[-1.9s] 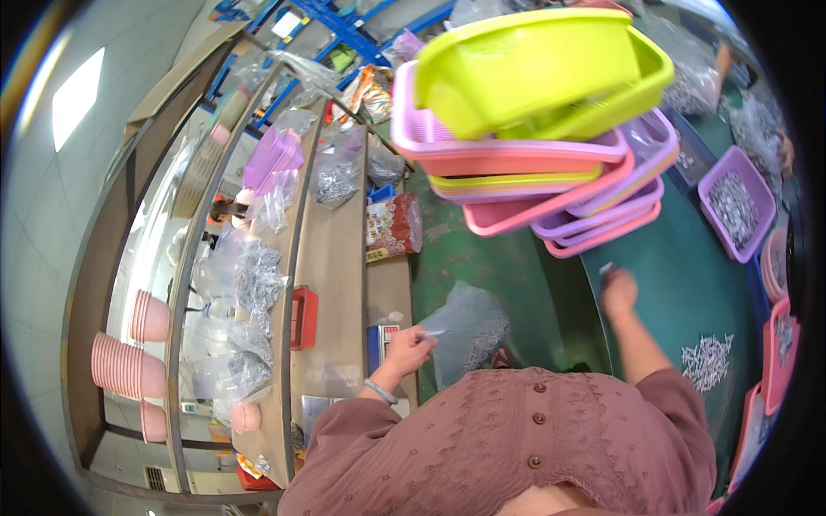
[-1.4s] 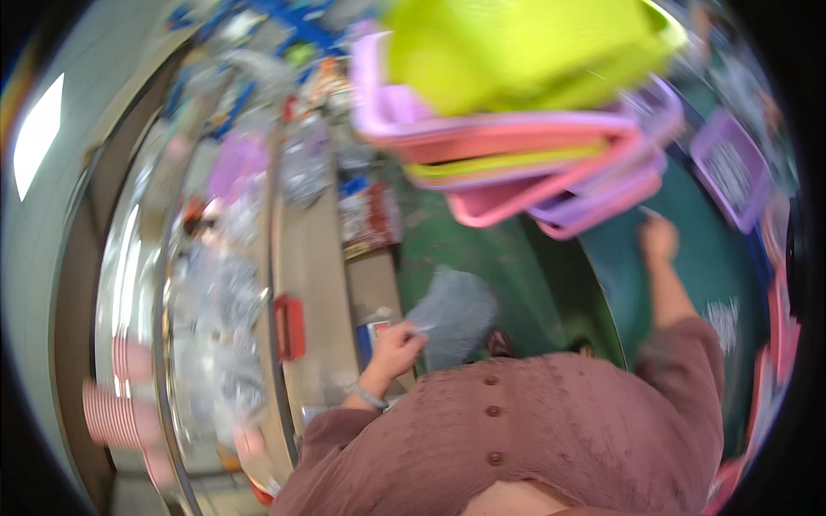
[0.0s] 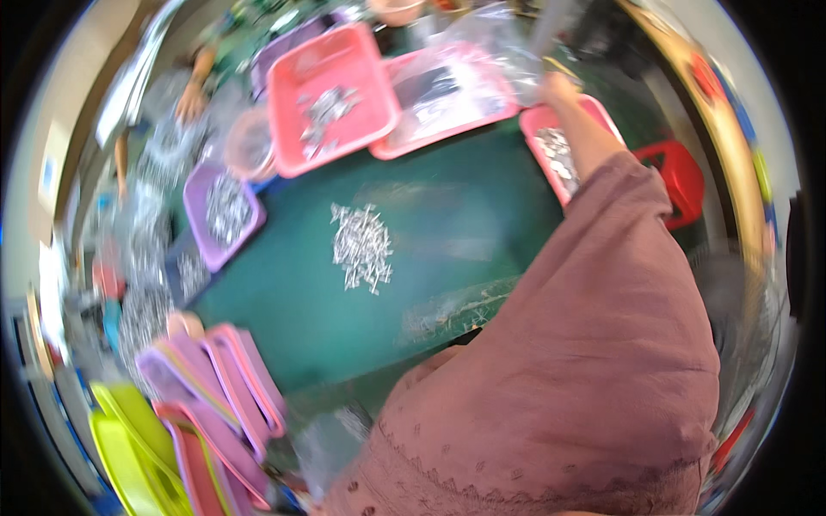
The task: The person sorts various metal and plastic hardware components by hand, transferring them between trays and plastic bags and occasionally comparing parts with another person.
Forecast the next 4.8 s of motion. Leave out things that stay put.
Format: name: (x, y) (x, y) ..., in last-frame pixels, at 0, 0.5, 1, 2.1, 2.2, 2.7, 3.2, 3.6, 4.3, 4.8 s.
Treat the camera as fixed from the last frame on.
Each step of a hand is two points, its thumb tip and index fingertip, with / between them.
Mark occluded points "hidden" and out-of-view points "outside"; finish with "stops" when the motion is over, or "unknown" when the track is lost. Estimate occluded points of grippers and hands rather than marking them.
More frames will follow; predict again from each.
clear plastic bag of metal loops: (329, 449) (320, 478) outside outside (298, 502) (220, 316) (219, 270) (214, 287) (224, 286) (224, 286)
left hand: (311, 476)/(316, 479) outside outside outside outside (188, 353)/(184, 345) (160, 284)/(157, 279) (204, 304)/(173, 308) (322, 313)/(317, 303) (362, 297)/(360, 279)
right hand: (549, 87)/(552, 88) (516, 59)/(506, 46) (334, 447)/(295, 436) outside (244, 468)/(248, 471) (226, 268)/(225, 274) (217, 248)/(209, 243) (354, 210)/(350, 189) (366, 262)/(359, 259) (398, 228)/(398, 224)

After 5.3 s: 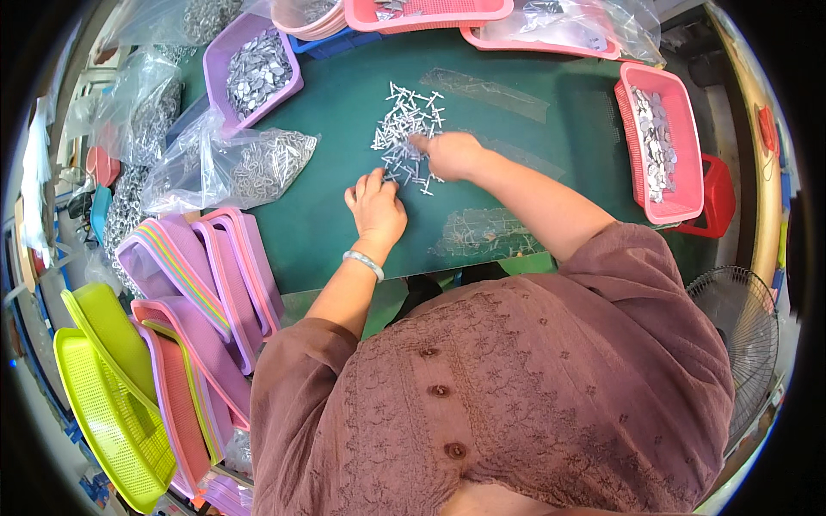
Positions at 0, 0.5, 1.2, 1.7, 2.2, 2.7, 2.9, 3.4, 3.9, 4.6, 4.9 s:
pile of T-shaped metal pins: (408, 129) (404, 147) hidden hidden hidden hidden hidden hidden hidden hidden hidden
small round metal cap: hidden hidden (373, 431) (372, 500) outside outside outside outside hidden hidden hidden
left hand: (393, 199)/(396, 182) (386, 202)/(378, 177) (366, 433)/(369, 425) (374, 498)/(374, 494) outside outside outside outside outside outside outside
right hand: (443, 162)/(416, 137) (431, 156)/(414, 140) (375, 434)/(366, 436) (369, 502)/(369, 503) outside outside outside (350, 505)/(351, 504) (339, 487)/(339, 486) (334, 471)/(334, 468) (321, 447)/(321, 444)

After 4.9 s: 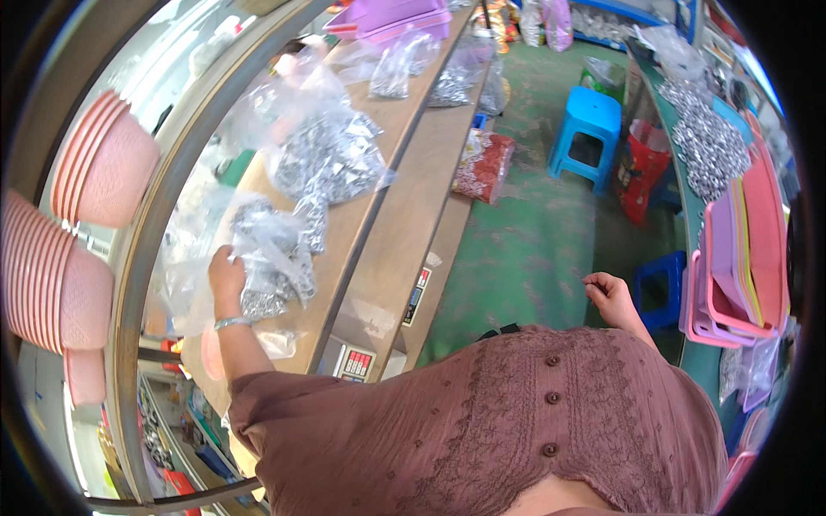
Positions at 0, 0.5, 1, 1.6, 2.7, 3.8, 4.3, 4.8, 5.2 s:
blue plastic stool: hidden hidden hidden (517, 471) (541, 449) hidden hidden hidden hidden
left hand: (234, 256)/(227, 248) (429, 234)/(424, 221) (625, 324)/(625, 313) (678, 381)/(686, 378) (675, 388)/(691, 382) (682, 401)/(697, 393) (678, 446)/(695, 439) (674, 430)/(689, 429) (669, 426)/(680, 428)
right hand: (588, 289)/(585, 286) (630, 357)/(630, 350) (639, 423)/(638, 421) (497, 467)/(496, 465) (527, 419)/(517, 421) outside (690, 458)/(700, 463) (678, 440)/(692, 440) (662, 441)/(678, 438)

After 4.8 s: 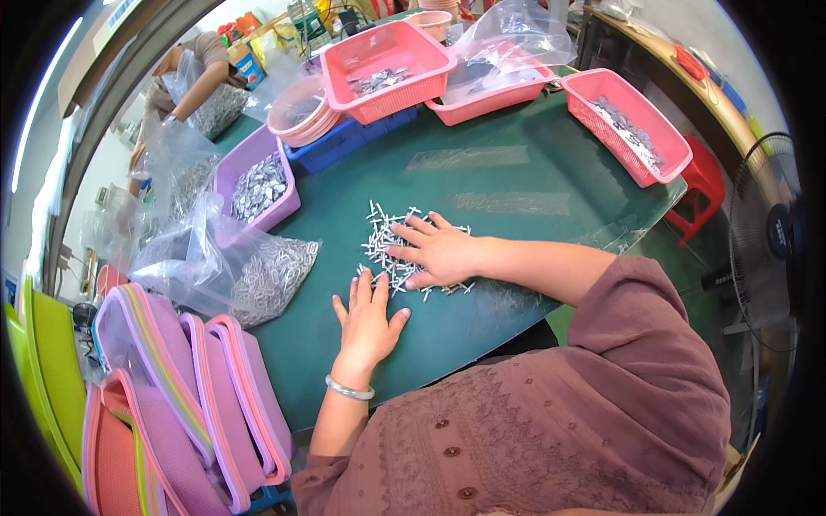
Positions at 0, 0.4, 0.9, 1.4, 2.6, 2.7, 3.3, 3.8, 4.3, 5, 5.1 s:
pile of T-shaped metal pins: (407, 248) (414, 264) (410, 274) (412, 266) (399, 274) stops
T-shaped metal pin: hidden hidden (387, 335) (377, 352) (373, 324) (374, 324) (373, 320) (371, 323) (370, 327) (348, 353) (348, 356)
left hand: (403, 313)/(381, 278) (405, 345)/(391, 315) (378, 355)/(376, 341) (377, 359)/(369, 347) (359, 331)/(363, 326) (360, 331)/(364, 327) (355, 339)/(360, 328) (356, 341)/(361, 333) (353, 341)/(358, 336) (329, 348)/(340, 349) (330, 349)/(341, 350)
right hand: (409, 285)/(389, 248) (432, 326)/(406, 297) (442, 275)/(424, 265) (405, 324)/(396, 318) (389, 325)/(386, 331) (389, 330)/(388, 334) (389, 326)/(391, 325) (390, 330)/(390, 326) (389, 332)/(390, 329) (395, 299)/(393, 296) (385, 304)/(384, 299)

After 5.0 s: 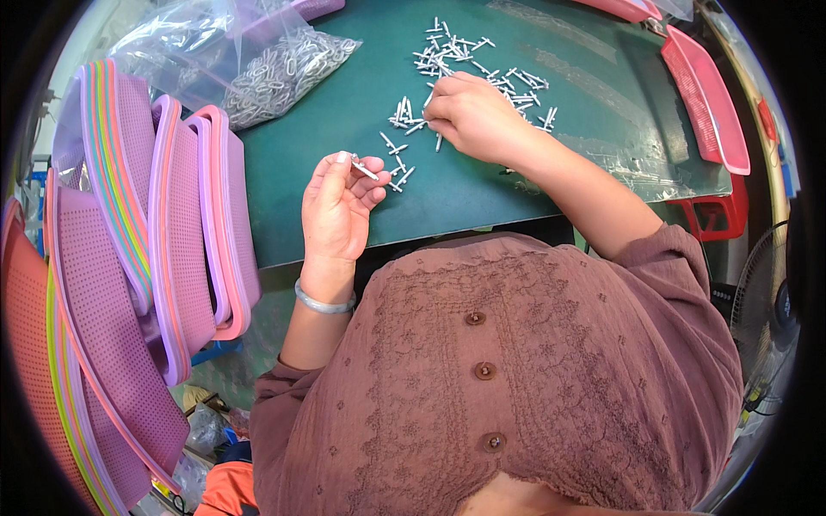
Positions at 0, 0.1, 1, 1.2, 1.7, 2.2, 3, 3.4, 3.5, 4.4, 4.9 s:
T-shaped metal pin: (363, 168) (362, 172) (359, 161) (359, 155) (367, 145) (390, 140) (385, 141) (387, 154) (388, 163) (382, 175) (390, 165)
T-shaped metal pin: hidden hidden hidden (389, 112) (399, 118) (407, 118) (409, 126) (407, 135) (404, 142) stops
left hand: (340, 156)/(354, 161) (341, 158)/(355, 163) (370, 168)/(363, 150) (372, 159)/(364, 147) (385, 146)/(374, 134) (392, 151)/(377, 119) (377, 149)/(379, 120) (372, 138)/(383, 122) (380, 137)/(391, 126) (387, 133)/(388, 139) (381, 136)/(401, 128)
right hand: (438, 121)/(436, 118) (423, 124)/(422, 119) (409, 100)/(406, 96) (405, 118)/(404, 115) (414, 132)/(410, 130) (421, 129)/(416, 129) (424, 136)/(416, 130) (425, 144)/(414, 134) (423, 148)/(412, 138) (433, 134)/(420, 153) (428, 143)/(422, 155)

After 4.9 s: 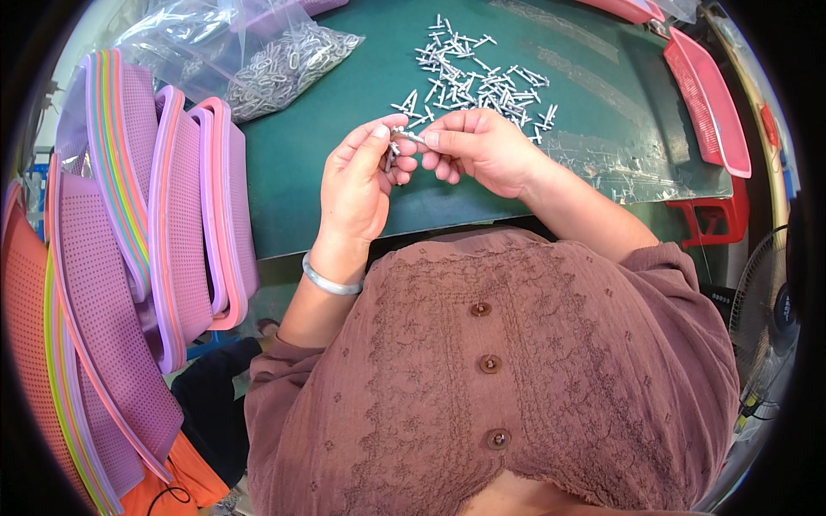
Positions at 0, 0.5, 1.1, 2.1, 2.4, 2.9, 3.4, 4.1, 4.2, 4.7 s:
T-shaped metal pin: (390, 157) (390, 152) (367, 170) (374, 173) (375, 171) (378, 167) (368, 172) (359, 178) (364, 176) (370, 174)
T-shaped metal pin: (407, 135) (401, 137) (371, 174) hidden hidden hidden hidden hidden hidden hidden
T-shaped metal pin: hidden hidden (404, 109) (395, 111) (394, 123) (398, 129) (389, 142) (369, 166) (375, 162) (375, 163)
T-shaped metal pin: hidden hidden (400, 99) (400, 99) (400, 99) (400, 99) (400, 99) (383, 108) (382, 118) (380, 151)
left hand: (381, 128)/(402, 121) (368, 136)/(386, 114) (357, 143)/(373, 138) (373, 138)/(381, 133) (375, 130)/(382, 131) (374, 128)/(388, 123) (361, 133)/(381, 134) (359, 138)/(372, 132) (367, 133)/(377, 127) (357, 135)/(372, 139)
right hand: (429, 136)/(422, 148) (425, 140)/(418, 142) (431, 111)/(427, 105) (411, 113)/(416, 111) (411, 122)/(410, 128) (418, 137)/(414, 142) (415, 122)/(413, 123) (410, 108)/(412, 100) (408, 118)/(411, 112) (421, 150)/(426, 132)

